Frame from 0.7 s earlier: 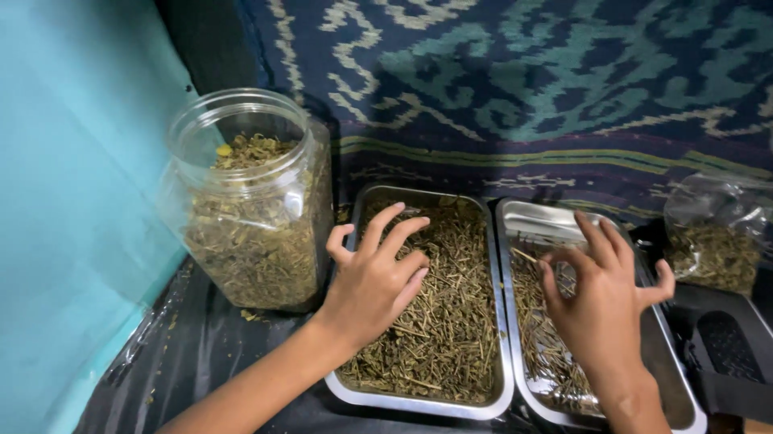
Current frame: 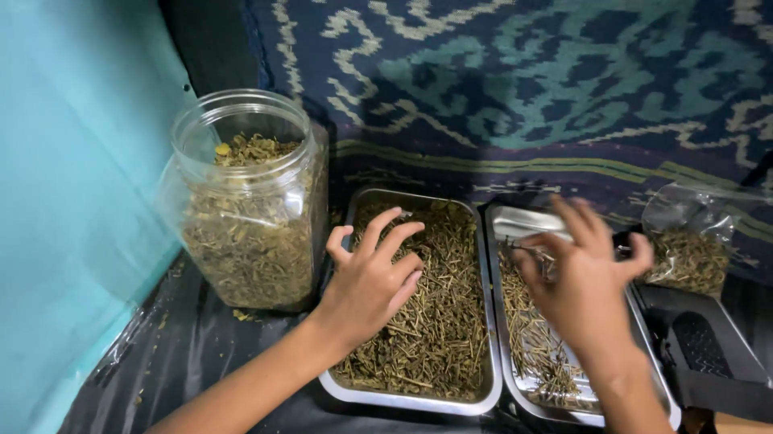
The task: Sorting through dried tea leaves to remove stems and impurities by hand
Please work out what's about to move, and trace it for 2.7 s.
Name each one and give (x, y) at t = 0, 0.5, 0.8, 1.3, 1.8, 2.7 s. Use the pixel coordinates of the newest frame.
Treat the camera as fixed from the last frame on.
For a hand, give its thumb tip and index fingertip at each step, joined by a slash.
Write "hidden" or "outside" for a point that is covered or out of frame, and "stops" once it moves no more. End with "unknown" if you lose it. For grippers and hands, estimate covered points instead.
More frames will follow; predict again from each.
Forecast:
left hand: (414, 273)/(415, 273) (420, 275)/(418, 273) (448, 240)/(446, 240) (405, 266)/(405, 262) (419, 286)/(412, 274) (287, 124)/(275, 149)
right hand: (514, 268)/(519, 250) (449, 283)/(454, 281) (443, 291)/(441, 284) (453, 285)/(453, 276) stops

